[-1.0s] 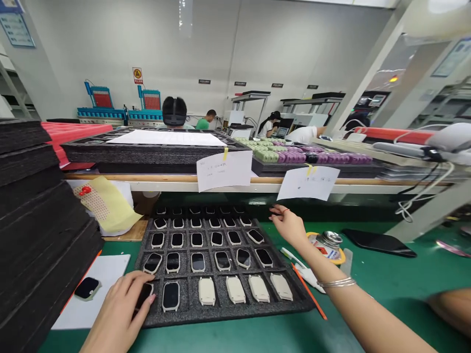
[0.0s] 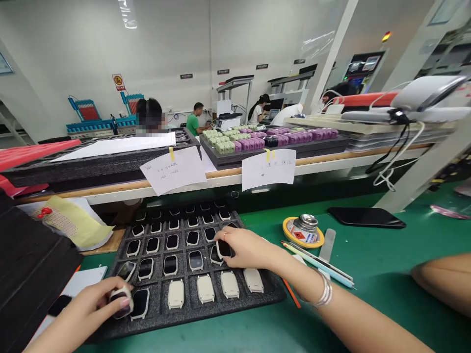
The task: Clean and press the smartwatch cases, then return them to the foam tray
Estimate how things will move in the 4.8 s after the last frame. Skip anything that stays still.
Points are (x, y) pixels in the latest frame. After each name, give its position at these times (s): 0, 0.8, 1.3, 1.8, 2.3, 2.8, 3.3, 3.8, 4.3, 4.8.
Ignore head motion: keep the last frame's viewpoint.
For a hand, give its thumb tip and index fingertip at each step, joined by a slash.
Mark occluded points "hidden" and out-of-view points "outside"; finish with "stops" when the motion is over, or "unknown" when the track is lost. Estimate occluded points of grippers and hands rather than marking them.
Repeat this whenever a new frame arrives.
stack of beige smartwatch cases: (121, 301) (142, 305) (176, 272) (172, 255) (201, 260) (206, 266) (205, 267) (204, 263) (189, 280) (193, 284)
white cleaning cloth: (298, 261) (298, 261) (298, 261) (298, 261) (298, 261) (298, 261) (298, 261) (298, 261) (298, 261) (287, 263)
left hand: (136, 296)/(135, 296) (145, 304)/(144, 298) (190, 271)/(179, 249) (180, 235)/(180, 239) (196, 232)/(211, 245) (196, 242)/(205, 230) (222, 279)/(199, 221) (231, 286)/(200, 225) (212, 285)/(196, 257) (212, 290)/(199, 267)
right hand: (228, 258)/(217, 242) (213, 259)/(215, 251) (212, 260)/(214, 250) (215, 244)/(212, 229) (204, 275)/(187, 232) (192, 286)/(188, 230) (194, 284)/(196, 217) (190, 283)/(198, 213) (261, 249)/(251, 230) (283, 253)/(283, 255)

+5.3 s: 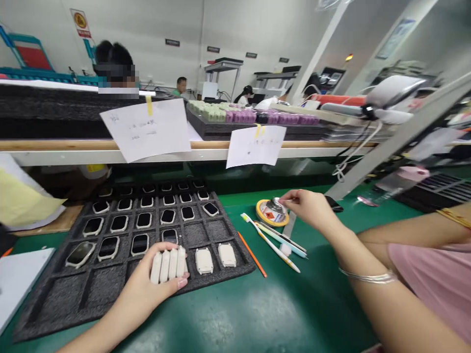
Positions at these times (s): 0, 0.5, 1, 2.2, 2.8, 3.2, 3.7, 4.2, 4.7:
stack of beige smartwatch cases: (169, 266) (171, 268) (169, 266) (167, 268) (169, 273) (171, 270) (171, 269) (187, 264) (197, 266)
white cleaning cloth: (280, 203) (214, 232) (180, 247) (171, 266) (175, 275) (174, 258) (267, 258) stops
left hand: (188, 274)/(175, 250) (188, 282)/(178, 254) (188, 283)/(177, 255) (189, 284)/(177, 259) (189, 285)/(178, 261) (189, 283)/(179, 259) (193, 285)/(175, 245) (219, 294)/(202, 235) (172, 239)/(193, 229)
right hand: (277, 198)/(283, 202) (221, 236)/(220, 238) (182, 265)/(183, 271) (173, 271)/(174, 273) (179, 265)/(179, 267) (180, 260)/(180, 265) (230, 250)/(218, 222) (176, 283)/(177, 206) (177, 295)/(187, 205)

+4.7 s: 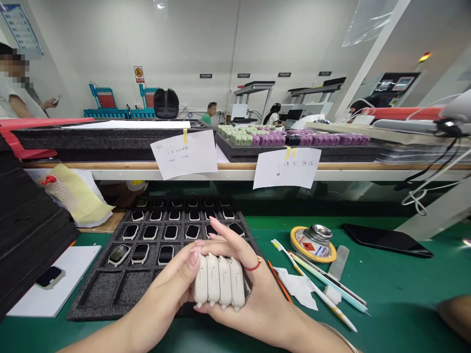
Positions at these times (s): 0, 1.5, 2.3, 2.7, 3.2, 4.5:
stack of beige smartwatch cases: (219, 280) (207, 286) (196, 269) (200, 274) (200, 278) (196, 280)
white cleaning cloth: (297, 287) (297, 287) (296, 283) (323, 232) (254, 255) (222, 277)
left hand: (199, 250)/(217, 245) (236, 317)/(215, 255) (226, 285)/(210, 245) (223, 293)/(210, 253) (222, 304)/(214, 258) (227, 299)/(212, 263)
right hand: (199, 305)/(213, 221) (196, 308)/(207, 226) (289, 263)/(288, 268) (315, 222)/(322, 227) (255, 250)/(254, 253) (220, 266)/(225, 273)

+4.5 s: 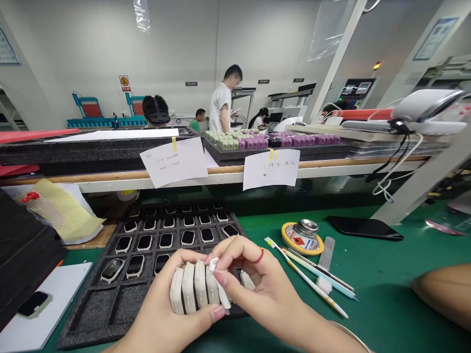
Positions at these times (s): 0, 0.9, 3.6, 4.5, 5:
white cleaning cloth: (220, 281) (228, 273) (308, 224) (229, 298) (232, 282)
right hand: (217, 270)/(222, 277) (224, 254)/(233, 259) (306, 218)/(314, 220) (218, 293)/(217, 293) (221, 263)/(223, 271)

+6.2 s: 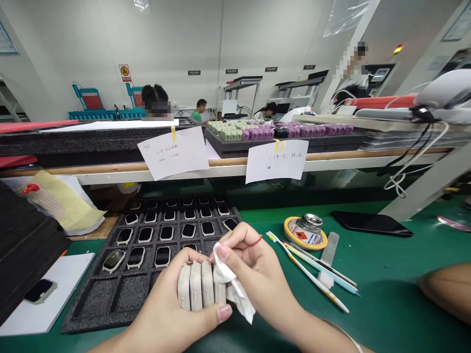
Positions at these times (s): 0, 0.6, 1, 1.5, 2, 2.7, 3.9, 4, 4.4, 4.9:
stack of beige smartwatch cases: (202, 286) (204, 302) (206, 300) (212, 301) (214, 288) (208, 287) (198, 274) (196, 271) (195, 277) (194, 272)
white cleaning cloth: (233, 281) (252, 242) (280, 260) (280, 260) (280, 260) (280, 260) (258, 246) (236, 247) (218, 280) (211, 266)
left hand: (230, 306)/(210, 277) (225, 310)/(215, 268) (220, 304)/(218, 270) (224, 329)/(220, 265) (235, 322)/(223, 271) (235, 313)/(215, 262) (222, 297)/(204, 246) (222, 293)/(203, 248) (225, 297)/(205, 256) (221, 290)/(202, 252)
right hand: (217, 245)/(226, 252) (245, 224)/(248, 231) (262, 230)/(260, 234) (188, 347)/(195, 233) (197, 314)/(209, 227) (193, 309)/(204, 226) (262, 241)/(259, 248) (246, 249)/(244, 252) (210, 280)/(209, 287) (213, 277)/(210, 282)

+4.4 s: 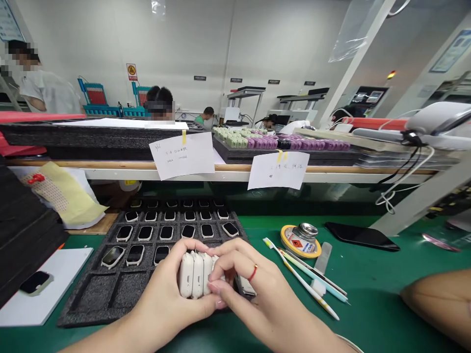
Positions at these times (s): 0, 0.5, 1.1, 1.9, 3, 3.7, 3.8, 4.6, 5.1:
white cleaning cloth: (221, 278) (214, 265) (233, 269) (236, 256) (313, 231) (315, 234) (316, 232) (307, 231) (227, 290)
left hand: (227, 295)/(208, 255) (224, 288)/(206, 252) (225, 294)/(204, 250) (225, 299)/(203, 254) (221, 281)/(206, 259) (226, 283)/(211, 263) (226, 284)/(211, 264) (227, 285)/(212, 262) (223, 291)/(207, 254)
right hand: (214, 277)/(214, 284) (217, 275)/(214, 280) (232, 258)/(232, 253) (243, 240)/(242, 243) (306, 221)/(311, 222) (308, 221)/(313, 222) (308, 221)/(312, 222) (305, 221)/(311, 223) (229, 269)/(226, 278)

